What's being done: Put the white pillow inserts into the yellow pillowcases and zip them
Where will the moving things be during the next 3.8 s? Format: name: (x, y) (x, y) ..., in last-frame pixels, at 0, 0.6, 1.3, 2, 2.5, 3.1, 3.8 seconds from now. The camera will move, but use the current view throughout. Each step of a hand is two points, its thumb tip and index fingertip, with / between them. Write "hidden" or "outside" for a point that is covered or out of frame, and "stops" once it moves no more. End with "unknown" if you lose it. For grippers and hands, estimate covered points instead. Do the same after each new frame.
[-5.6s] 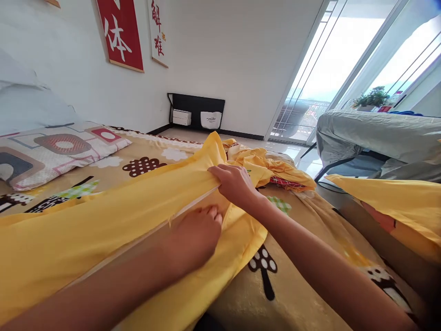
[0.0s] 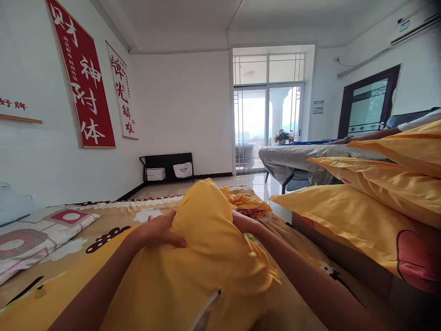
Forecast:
yellow zippered pillowcase: (183, 271) (176, 266) (157, 231) (141, 296) (137, 307) (116, 302) (129, 303)
white pillow insert: hidden hidden hidden hidden hidden (95, 289) (109, 284)
left hand: (186, 244)/(185, 216) (182, 200)/(178, 194) (200, 138)/(179, 147) (174, 262)/(172, 254) (159, 275)/(154, 271) (146, 292)/(137, 302) (171, 286)/(177, 278)
right hand: (219, 214)/(221, 214) (188, 187)/(195, 194) (226, 244)/(218, 245) (241, 282)/(246, 296) (252, 292)/(257, 301) (244, 267)/(246, 272) unknown

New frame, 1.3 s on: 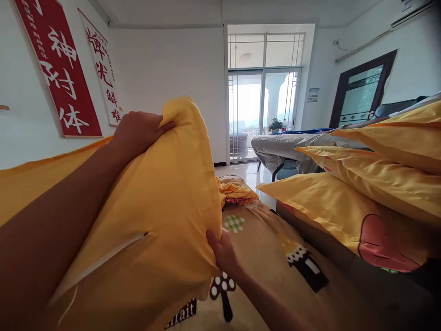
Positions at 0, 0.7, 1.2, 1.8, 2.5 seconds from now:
yellow zippered pillowcase: (127, 225) (123, 285) (120, 295) (97, 292) (107, 293)
white pillow insert: hidden hidden hidden (74, 282) (85, 278)
left hand: (173, 127)/(151, 137) (156, 252)/(156, 244) (140, 264)/(136, 261) (126, 282)/(119, 291) (151, 275)/(159, 266)
right hand: (203, 234)/(197, 235) (222, 265)/(227, 277) (232, 273)/(237, 281) (226, 252)/(229, 256) unknown

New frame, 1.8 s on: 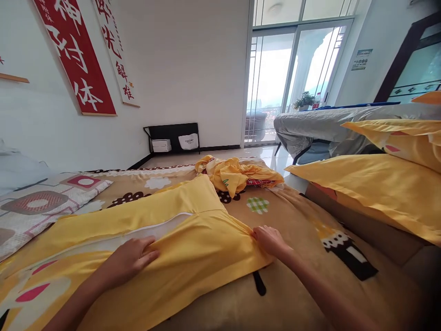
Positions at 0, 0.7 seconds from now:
yellow zippered pillowcase: (134, 253) (145, 255)
white pillow insert: (114, 243) (124, 241)
left hand: (161, 247)/(154, 253) (184, 244)/(189, 236)

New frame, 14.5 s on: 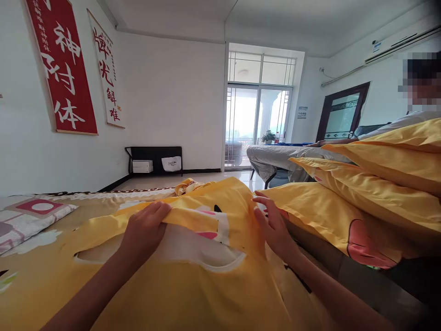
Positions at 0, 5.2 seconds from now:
yellow zippered pillowcase: (165, 276) (155, 264)
right hand: (250, 214)/(246, 202) (206, 200)/(204, 202)

